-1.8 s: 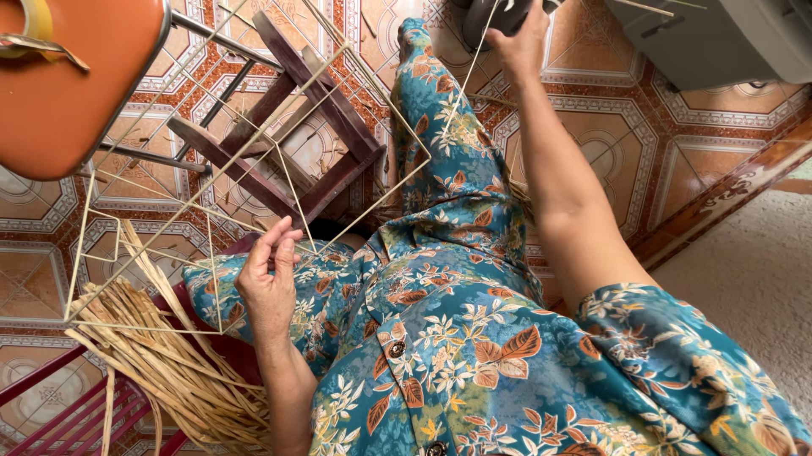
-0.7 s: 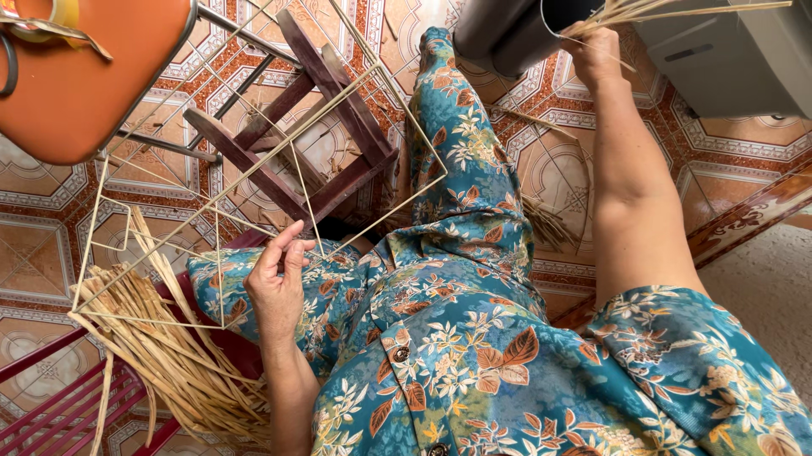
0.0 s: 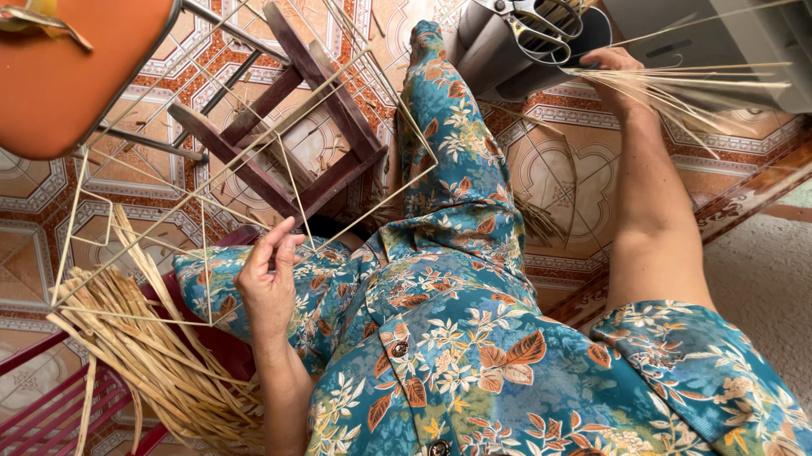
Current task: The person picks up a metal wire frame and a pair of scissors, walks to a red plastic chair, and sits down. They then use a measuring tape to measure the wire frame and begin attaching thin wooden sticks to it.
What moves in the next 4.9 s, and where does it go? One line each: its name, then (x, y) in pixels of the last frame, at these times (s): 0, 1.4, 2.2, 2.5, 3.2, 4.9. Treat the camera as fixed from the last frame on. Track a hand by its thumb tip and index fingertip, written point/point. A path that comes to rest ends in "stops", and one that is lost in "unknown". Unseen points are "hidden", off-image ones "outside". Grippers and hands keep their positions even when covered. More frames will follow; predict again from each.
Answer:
metal wire frame: (247, 152) (346, 84) (227, 264) (187, 321) (200, 314) (348, 73)
small purple wooden stool: (282, 120) (282, 120) (282, 120) (314, 101) (335, 144) (307, 150)
dark gray tube holder with thin sticks: (533, 51) (544, 6) stops
left hand: (289, 238)/(286, 221) (268, 243)/(297, 230) outside outside outside (217, 212)/(204, 203)
right hand: (575, 75)/(577, 55) outside (407, 79)/(395, 56) (384, 116)/(359, 96) (359, 66)/(362, 54) outside

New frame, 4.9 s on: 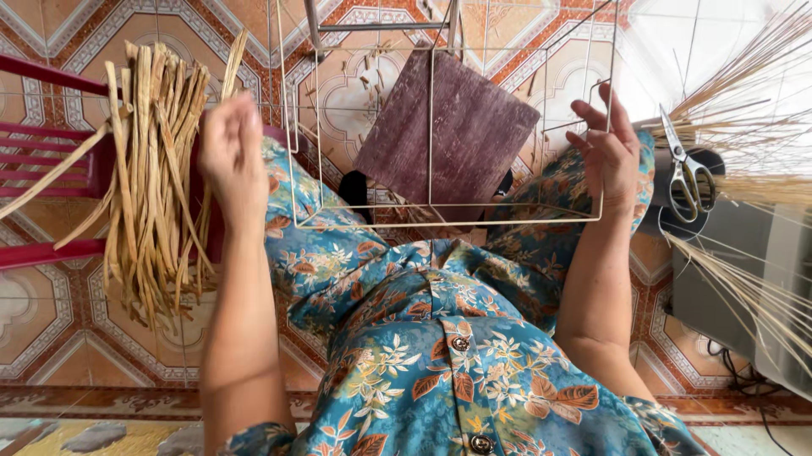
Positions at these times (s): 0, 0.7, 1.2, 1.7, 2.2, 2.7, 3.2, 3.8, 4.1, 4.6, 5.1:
metal wire frame: (444, 101) (424, 153) (416, 154) (436, 98) (446, 74) (499, 48) stops
roll of yellow tape: hidden hidden hidden hidden (458, 68) (466, 112) (469, 125) (482, 132) (474, 141) (471, 149) (472, 152)
right hand: (594, 136)/(606, 88) (577, 171)/(585, 126) (569, 171)/(576, 127) (583, 116)/(584, 84) (465, 150)/(479, 102) (468, 167)/(474, 142) (475, 169)/(481, 150) (511, 152)/(500, 143) (503, 158)/(492, 150) (501, 160)/(492, 157) (500, 162)/(491, 160)

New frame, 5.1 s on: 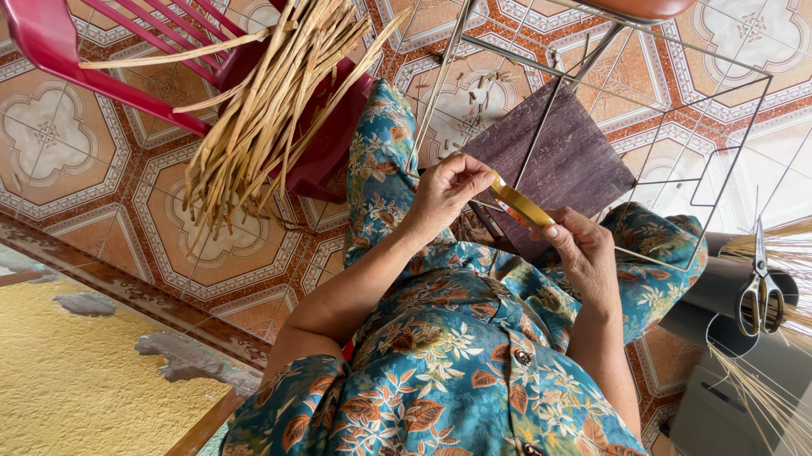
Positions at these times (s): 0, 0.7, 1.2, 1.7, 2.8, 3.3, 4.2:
metal wire frame: (594, 127) (594, 127) (594, 127) (594, 127) (575, 179) (560, 189) (467, 189)
roll of yellow tape: (521, 206) (520, 209) (501, 242) (433, 220) (438, 215) (546, 264) (670, 316)
left hand: (490, 178)/(489, 179) (486, 179)/(486, 180) (454, 212)/(454, 213) (394, 189)/(396, 193) (405, 190)/(416, 187) (390, 187)/(402, 193) (289, 178)/(298, 184)
right hand: (545, 226)/(536, 221) (533, 240)/(532, 229) (525, 284)/(517, 273) (443, 257)/(447, 230) (454, 239)/(452, 224) (561, 289)/(556, 259) (646, 335)/(658, 333)

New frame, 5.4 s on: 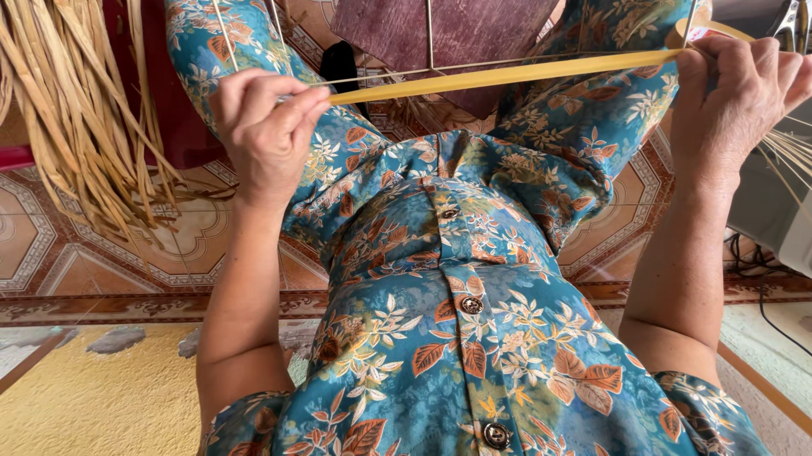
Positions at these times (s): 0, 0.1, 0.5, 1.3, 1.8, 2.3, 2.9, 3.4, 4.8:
metal wire frame: (444, 28) (444, 27) (441, 22) (397, 16) (379, 6) outside outside (519, 20) (437, 46)
roll of yellow tape: (713, 38) (711, 39) (704, 33) (653, 47) (635, 40) (651, 6) (547, 108) (421, 130) (798, 8)
left hand: (327, 104)/(323, 95) (341, 101)/(341, 91) (456, 84)/(452, 70) (442, 91)/(454, 70) (570, 54)/(570, 55) (628, 48)/(603, 42) (506, 159)/(462, 137) (362, 116)/(359, 101) (271, 148)/(261, 140)
right hand: (690, 78)/(699, 72) (687, 77)/(696, 69) (675, 70)/(688, 63) (623, 73)/(637, 66) (603, 78)/(625, 68) (616, 70)/(648, 38) (560, 170)/(572, 108) (423, 173)/(448, 131) (746, 71)/(787, 38)

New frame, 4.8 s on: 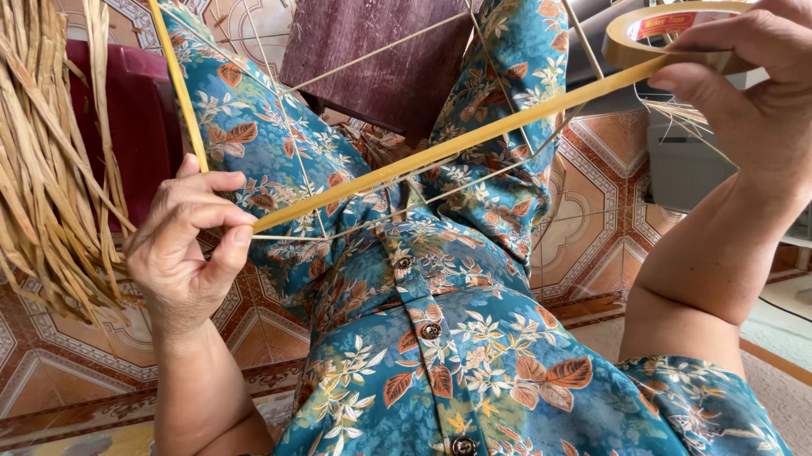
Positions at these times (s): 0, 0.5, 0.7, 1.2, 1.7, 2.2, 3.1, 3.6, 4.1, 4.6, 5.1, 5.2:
metal wire frame: (387, 95) (405, 91) (406, 81) outside outside outside outside outside (465, 24) (417, 66) (367, 85) (363, 79)
roll of yellow tape: (679, 35) (606, 67) (601, 62) (606, 33) (610, 8) (583, 58) outside (365, 64) (528, 85) (692, 84) (740, 94) (740, 102)
left hand: (250, 219)/(240, 214) (324, 200)/(319, 189) (381, 172)/(374, 161) (654, 1)/(639, 11) (666, 55)/(629, 59) (610, 134)/(572, 127) outside (273, 32)/(273, 19) (266, 84)/(261, 67) (215, 111)/(211, 109) (106, 150)/(107, 149) (98, 150)/(106, 149)
right hand: (657, 88)/(679, 58) (611, 87)/(628, 61) (609, 75)/(621, 60) (626, 14)/(612, 21) (647, 47)/(640, 23) (638, 81)/(599, 35) (370, 5)/outside (377, 115)/(391, 67) (550, 158)/(540, 102) (677, 152)/(680, 112) (675, 143)/(705, 112) (679, 130)/(708, 100)

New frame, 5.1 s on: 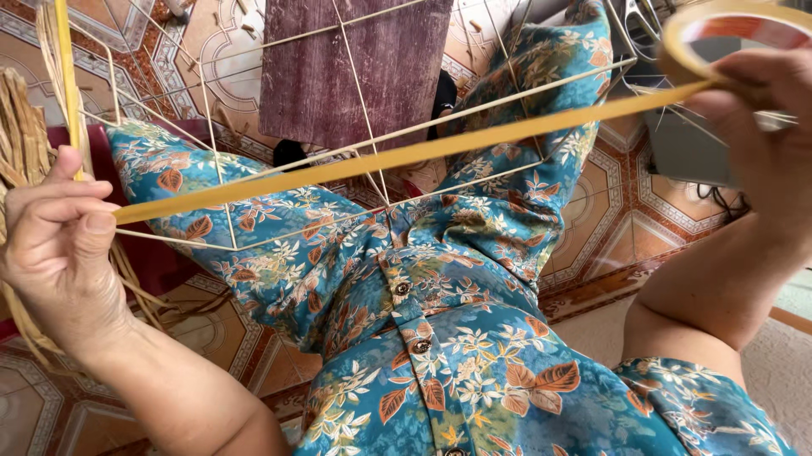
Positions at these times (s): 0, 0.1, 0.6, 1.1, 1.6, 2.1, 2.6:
metal wire frame: (349, 95) (344, 89) (349, 90) (361, 89) (371, 61) (364, 50) (342, 55)
roll of yellow tape: (738, 48) (739, 57) (671, 38) (701, 17) (661, 16) (639, 14) (598, 27)
left hand: (107, 208)/(108, 203) (100, 209)/(107, 203) (95, 208)/(94, 195) (128, 183)/(121, 182) (323, 82)/(338, 56) (370, 88)/(351, 73) (485, 37)/(489, 29)
right hand: (674, 108)/(703, 72) (677, 94)/(704, 59) (669, 58)/(689, 32) (668, 38)/(678, 24) (664, 13)/(664, 8) (635, 8)/outside (606, 34)/(604, 19)

